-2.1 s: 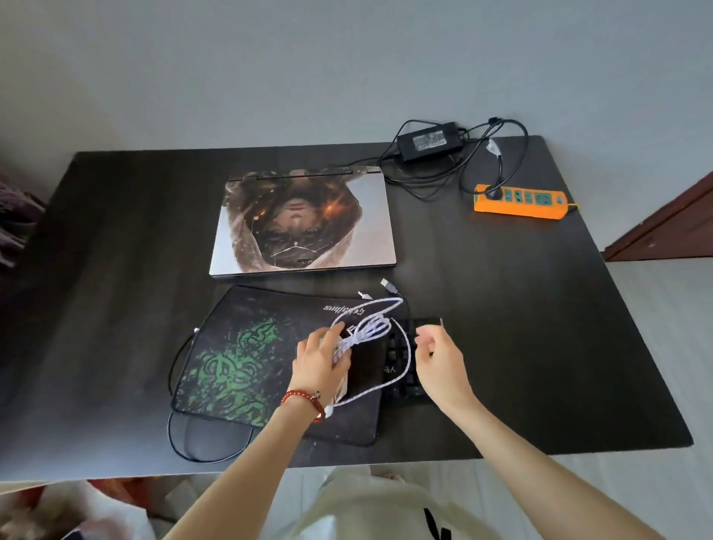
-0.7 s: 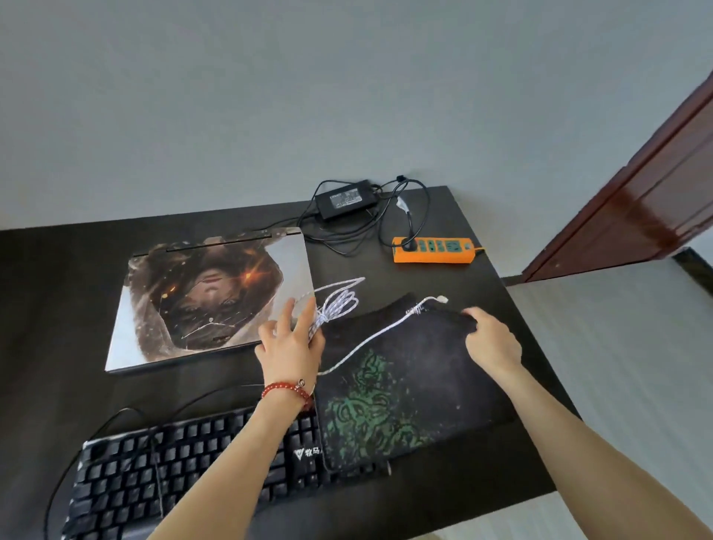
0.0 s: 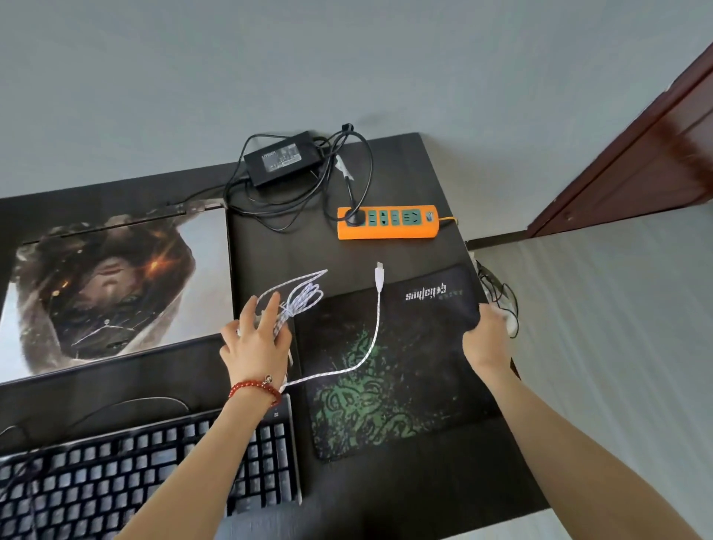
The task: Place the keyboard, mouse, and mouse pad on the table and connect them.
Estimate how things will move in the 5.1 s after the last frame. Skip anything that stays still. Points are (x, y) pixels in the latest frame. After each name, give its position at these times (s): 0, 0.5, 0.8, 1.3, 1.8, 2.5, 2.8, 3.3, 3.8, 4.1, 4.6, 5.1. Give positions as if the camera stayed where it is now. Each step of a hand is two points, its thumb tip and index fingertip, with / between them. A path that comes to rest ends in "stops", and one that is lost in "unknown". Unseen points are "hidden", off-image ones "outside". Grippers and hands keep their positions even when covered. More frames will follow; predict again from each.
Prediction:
white wired mouse: (267, 362) (302, 357) (345, 364) (394, 363) (427, 357) stops
white braided mouse cable: (301, 298) (316, 292) (359, 297) (414, 297) (429, 300) (417, 281) (358, 282) (352, 282) (359, 299) stops
left hand: (282, 326)/(275, 296) (302, 313)/(292, 290) (340, 317)/(327, 295) (370, 335)/(379, 333) (394, 343)/(409, 342) (240, 230)/(270, 242) (228, 280)/(239, 291) (198, 282)/(200, 266) (214, 275)/(206, 253) stops
right hand: (471, 328)/(473, 312) (359, 349)/(355, 325) (410, 337)/(423, 318) (442, 346)/(431, 341) (458, 343)/(446, 336) (309, 301)/(307, 299) (264, 253)/(256, 265) (271, 249)/(270, 237) (259, 269)/(250, 264) (259, 269)/(250, 265) (258, 266)/(248, 264) (251, 268)/(247, 266)

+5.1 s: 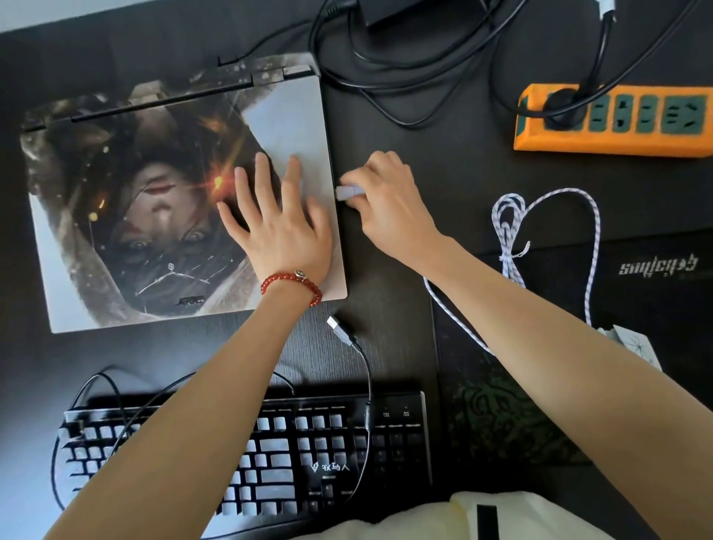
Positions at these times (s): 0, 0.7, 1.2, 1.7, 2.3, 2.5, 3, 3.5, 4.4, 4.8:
black keyboard USB cable: (115, 395) (115, 395) (115, 395) (77, 389) outside outside outside (32, 341) (28, 329) (29, 328)
left hand: (306, 203)/(291, 164) (286, 292)/(277, 258) (240, 455)/(184, 416) (151, 450)/(116, 409) outside outside outside outside (40, 252)/(52, 234) (43, 254)/(55, 236)
right hand: (361, 192)/(352, 186) (350, 343)/(361, 320) (342, 403)/(355, 355) (226, 402)/(203, 375) outside outside outside (55, 270)/(58, 245) (77, 259)/(96, 231) (75, 259)/(94, 229)

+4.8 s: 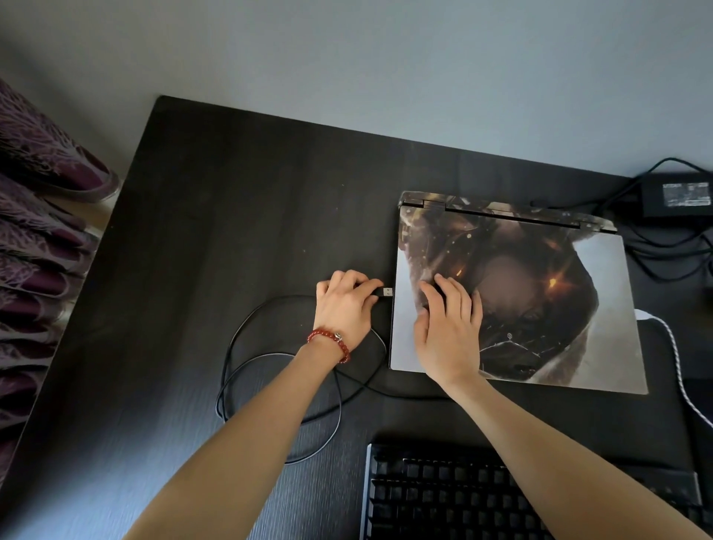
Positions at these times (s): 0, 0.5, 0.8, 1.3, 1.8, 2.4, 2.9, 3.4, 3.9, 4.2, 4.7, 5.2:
left hand: (368, 295)/(377, 282) (369, 275)/(378, 264) (369, 289)/(379, 277) (366, 292)/(377, 278) (372, 284)/(382, 268) (370, 287)/(382, 277) (371, 291)/(382, 281) (370, 287)/(377, 274) (371, 293)/(378, 280) (372, 290)/(383, 278) (375, 292)/(381, 281) (379, 289)/(386, 270)
right hand: (427, 309)/(427, 287) (427, 312)/(426, 288) (427, 311)/(427, 287) (416, 300)/(423, 276) (418, 297)/(425, 273) (415, 298)/(424, 275) stops

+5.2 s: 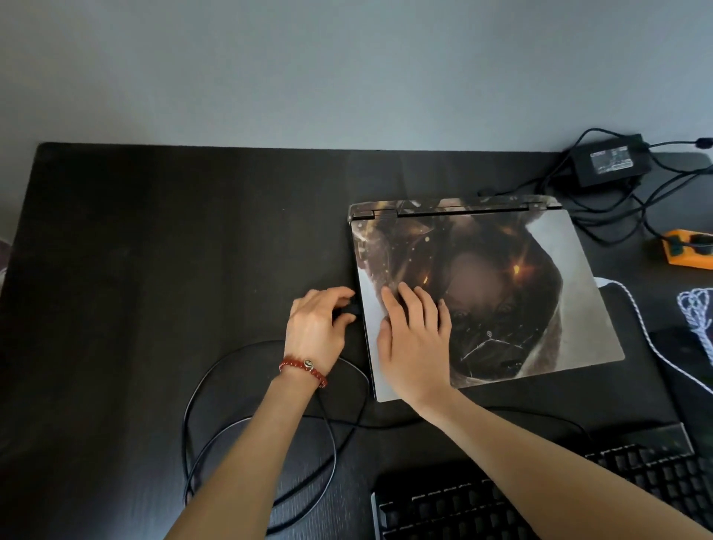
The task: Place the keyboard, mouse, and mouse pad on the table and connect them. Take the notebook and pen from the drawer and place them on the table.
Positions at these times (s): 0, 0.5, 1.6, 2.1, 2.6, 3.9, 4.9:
left hand: (347, 314)/(350, 292) (341, 359)/(328, 320) outside unknown
right hand: (389, 321)/(389, 292) (432, 381)/(415, 355) unknown

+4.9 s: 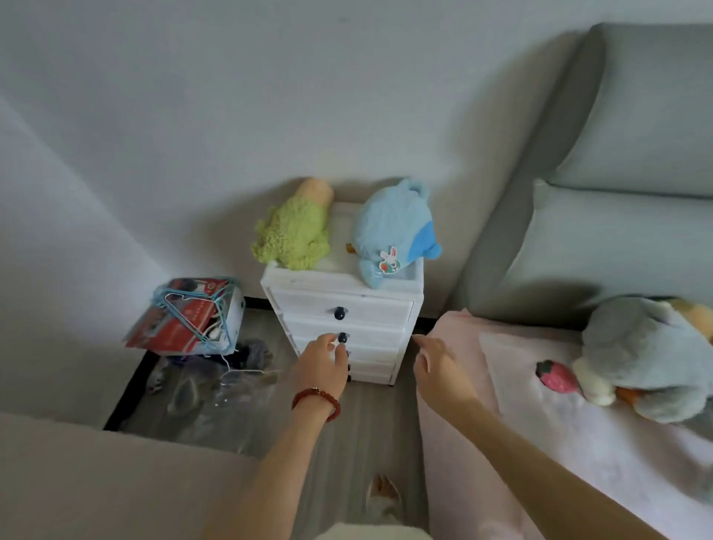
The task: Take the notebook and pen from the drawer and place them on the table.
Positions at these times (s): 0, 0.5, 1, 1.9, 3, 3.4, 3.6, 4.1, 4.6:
white plastic drawer with black knob: (341, 310) (342, 305) (334, 326) (338, 323) (338, 323) (338, 323) (338, 323) (343, 332) (347, 306)
purple patterned notebook: hidden hidden (313, 318) (313, 328) (314, 319) (303, 312) (275, 307) (221, 309) (229, 307)
black pen: hidden hidden (364, 332) (363, 338) (318, 304) (300, 309) (276, 310) (216, 334) (224, 336)
left hand: (340, 343)/(337, 337) (343, 308)/(341, 319) (331, 372)/(327, 386) (329, 344)/(298, 315) (304, 316)/(303, 312) (298, 291)/(300, 302) (268, 290)/(261, 300) (220, 325)/(217, 327) (227, 329)/(226, 327)
right hand: (418, 355)/(411, 339) (399, 317)/(400, 282) (380, 379)/(373, 359) (370, 344)/(371, 344) (333, 316)/(323, 300) (319, 316)/(311, 313) (327, 313)/(316, 304) (339, 392)/(309, 381) (351, 311)/(341, 305)

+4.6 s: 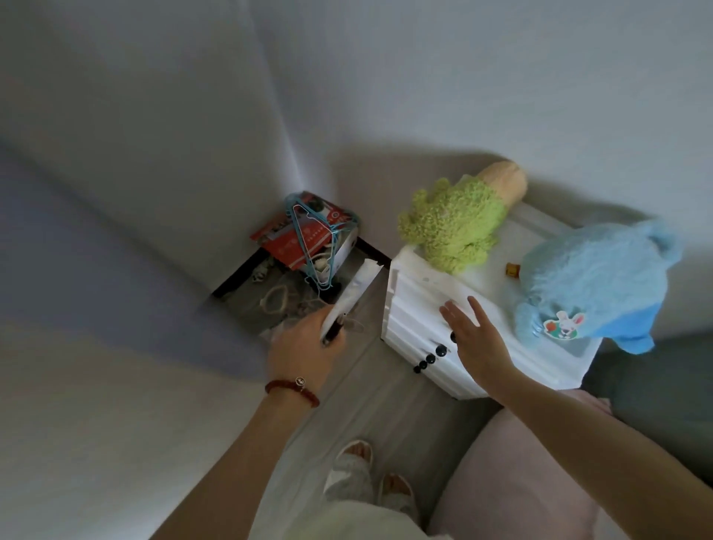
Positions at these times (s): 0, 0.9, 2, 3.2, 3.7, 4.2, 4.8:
purple patterned notebook: (351, 298) outside hidden hidden hidden hidden hidden
black pen: (333, 330) outside hidden hidden hidden hidden hidden
left hand: (339, 322)/(339, 318) outside unknown
right hand: (472, 348)/(462, 332) outside unknown

